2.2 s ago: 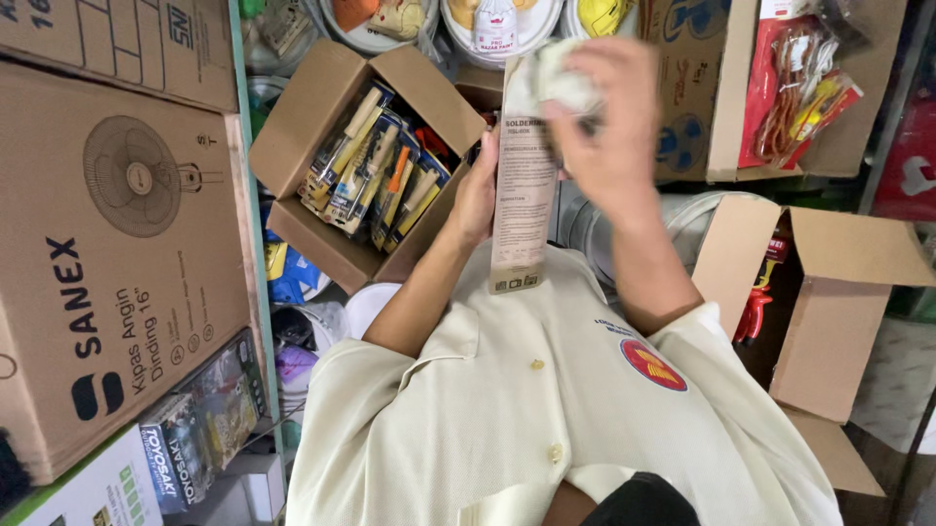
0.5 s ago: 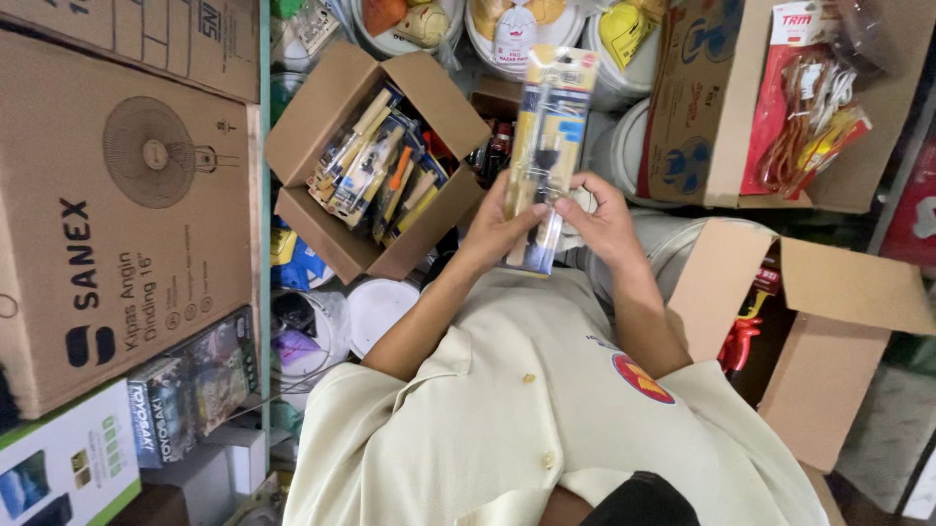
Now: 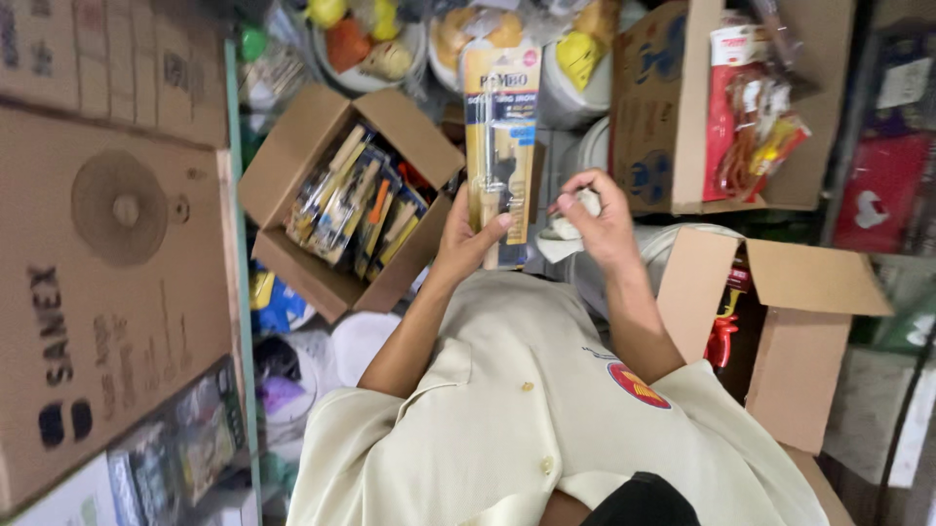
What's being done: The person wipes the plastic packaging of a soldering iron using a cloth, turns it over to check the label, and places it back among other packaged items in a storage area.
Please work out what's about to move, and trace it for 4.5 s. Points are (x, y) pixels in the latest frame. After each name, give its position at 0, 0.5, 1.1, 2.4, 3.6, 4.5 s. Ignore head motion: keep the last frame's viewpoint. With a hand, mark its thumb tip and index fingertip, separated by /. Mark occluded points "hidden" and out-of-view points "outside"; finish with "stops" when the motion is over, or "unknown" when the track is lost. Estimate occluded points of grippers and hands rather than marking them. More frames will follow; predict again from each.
white wiping cloth: (570, 222) (611, 187) outside outside outside (362, 109)
yellow soldering iron pack with wooden handle: (502, 155) (616, 73) outside outside outside hidden
left hand: (508, 216)/(497, 179) (588, 170)/(577, 122) outside outside outside (356, 133)/(344, 109)
right hand: (563, 200)/(568, 191) (590, 177)/(608, 127) outside outside outside (362, 101)/(355, 86)

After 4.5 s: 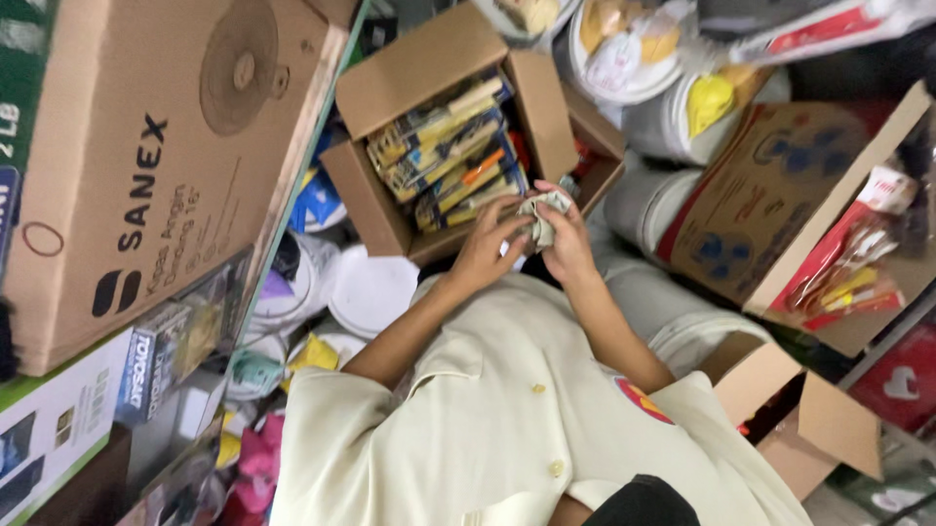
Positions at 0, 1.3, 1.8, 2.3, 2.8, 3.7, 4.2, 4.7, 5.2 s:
white wiping cloth: (541, 216) (527, 189) (533, 201) (587, 226) (627, 230) (712, 188) (755, 222) (737, 189) (761, 196)
yellow soldering iron pack with wooden handle: hidden (432, 107) (440, 102) (529, 178) (594, 160) (628, 216) (652, 221) (641, 221) (657, 225)
left hand: (526, 238)/(531, 215) (420, 112)/(423, 74) (426, 105)/(431, 81) (516, 167)/(528, 154) (569, 124)/(633, 140) (625, 204)/(646, 213) (642, 212)/(661, 233) (640, 213)/(657, 228) (663, 233)/(670, 209)
right hand: (542, 204)/(542, 184) (526, 165)/(524, 166) (554, 164)/(535, 176) (579, 215)/(563, 199) (605, 226)/(600, 210) (687, 185)/(730, 165) (757, 208)/(764, 198) (718, 187)/(754, 166) (747, 178)/(775, 170)

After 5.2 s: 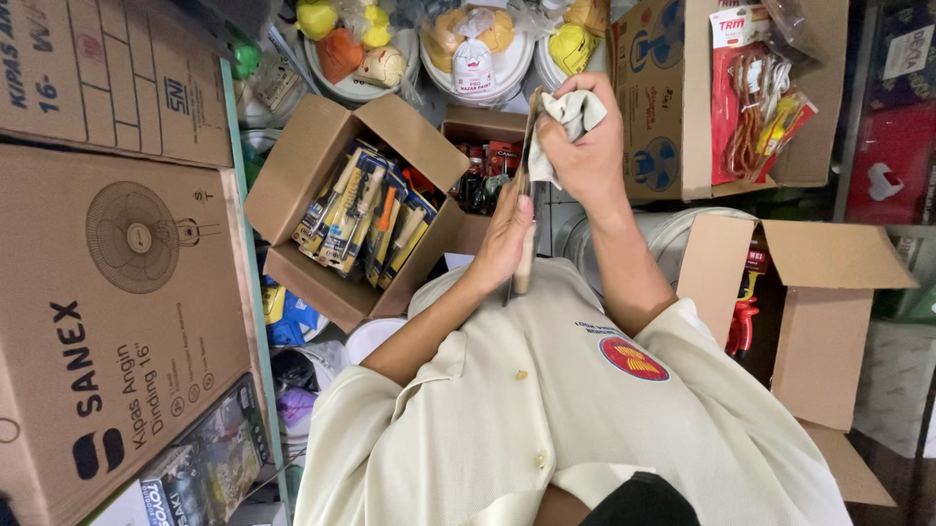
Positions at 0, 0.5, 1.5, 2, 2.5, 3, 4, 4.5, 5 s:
white wiping cloth: (567, 124) (593, 117) (540, 157) (537, 156) (523, 164) (550, 189) (489, 253) (511, 219) (483, 183)
yellow soldering iron pack with wooden handle: (526, 193) (533, 193) (505, 189) (502, 182) (477, 171) (414, 139) (381, 127) (415, 135) (487, 165)
left hand: (527, 201)/(531, 171) (526, 203)/(541, 179) (492, 192)/(525, 181) (485, 184)/(522, 178) (453, 169)/(497, 151) (370, 123)/(424, 83) (341, 126)/(367, 84) (388, 119)/(415, 91) (463, 150)/(474, 122)
right hand: (545, 117)/(560, 96) (573, 109)/(585, 87) (518, 169)/(533, 137) (524, 168)/(533, 141) (509, 176)/(521, 145) (538, 198)/(546, 164) (488, 258)/(475, 238) (503, 226)/(494, 204) (473, 195)/(475, 166)

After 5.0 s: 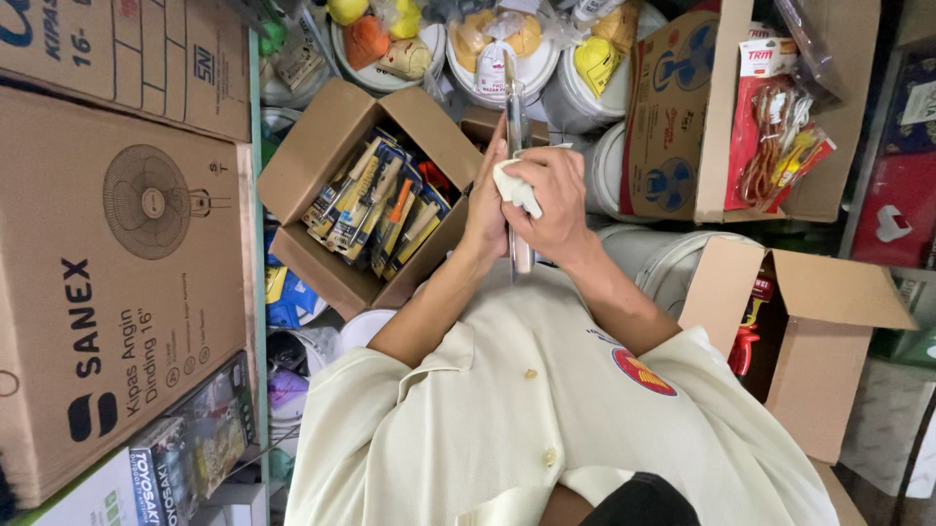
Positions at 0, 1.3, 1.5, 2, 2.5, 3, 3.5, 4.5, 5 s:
white wiping cloth: (516, 184) (513, 148) (503, 199) (550, 241) (550, 227) (516, 137) (576, 203) (546, 221) (561, 184)
yellow soldering iron pack with wooden handle: (516, 168) (510, 199) (511, 192) (499, 179) (506, 181) (515, 195) (453, 149) (455, 117) (478, 122)
left hand: (494, 151)/(507, 125) (478, 158)/(519, 150) (486, 156)/(527, 161) (478, 142)/(501, 141) (492, 160)/(535, 145) (475, 152)/(530, 157) (379, 102)/(460, 94) (426, 81)/(450, 63) (470, 101)/(482, 79)
right hand: (503, 195)/(511, 166) (496, 177)/(494, 150) (498, 214)/(494, 185) (523, 248)/(533, 217) (528, 250)/(519, 223) (526, 163)/(509, 126) (573, 208)/(579, 188) (534, 194)/(523, 180) (548, 198)/(561, 173)

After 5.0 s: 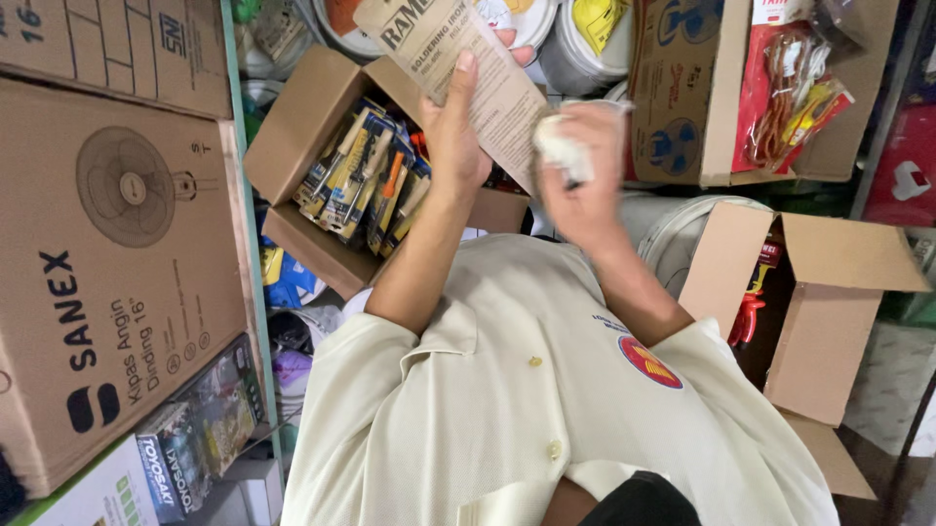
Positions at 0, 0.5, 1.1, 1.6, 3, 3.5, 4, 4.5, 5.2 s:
white wiping cloth: (563, 149) (528, 165) (638, 140) (624, 163) outside outside outside outside outside
yellow soldering iron pack with wooden handle: (471, 80) (487, 84) (550, 129) (582, 124) outside outside outside hidden hidden
left hand: (461, 57)/(474, 30) (468, 75)/(507, 66) (525, 100)/(543, 61) (557, 137)/(551, 84) outside outside outside outside outside
right hand: (549, 165)/(563, 137) (523, 185)/(512, 167) (587, 151)/(623, 107) (589, 164)/(577, 142) outside outside outside outside outside

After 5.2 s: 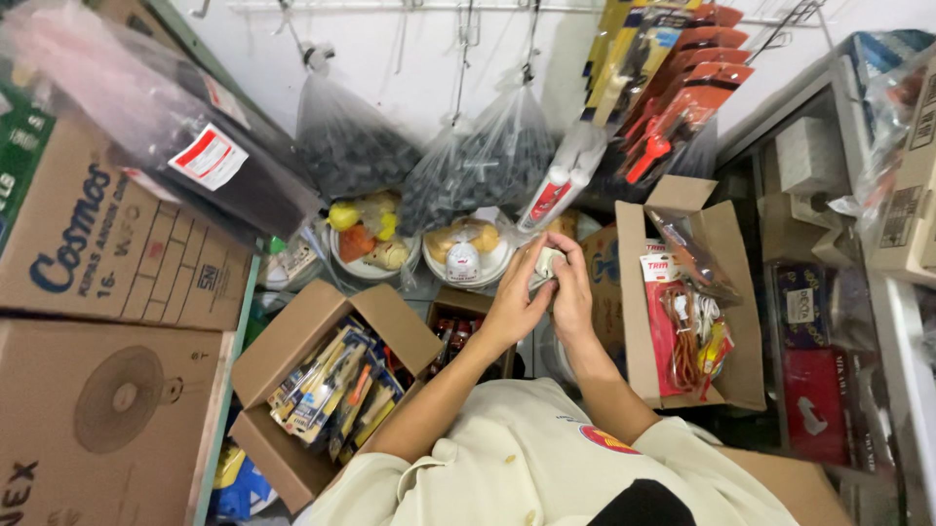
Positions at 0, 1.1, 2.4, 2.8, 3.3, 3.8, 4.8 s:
white wiping cloth: (547, 264) (402, 472) (314, 512) (322, 516) (324, 505) (355, 495) (292, 464)
soldering iron pack with orange handle: (350, 400) (350, 400) (350, 400) (334, 446) (328, 436) (375, 387) (400, 437)
left hand: (550, 284)/(543, 234) (385, 479)/(391, 458) (304, 460)/(278, 439) (277, 460)/(265, 439) (228, 506)/(225, 484) (195, 503)/(223, 432) (305, 471)/(331, 446)
right hand: (559, 261)/(549, 238) (397, 485)/(402, 431) (318, 476)/(316, 486) (326, 481)/(321, 490) (339, 451)/(309, 492) (335, 509)/(330, 487) (286, 466)/(292, 447)

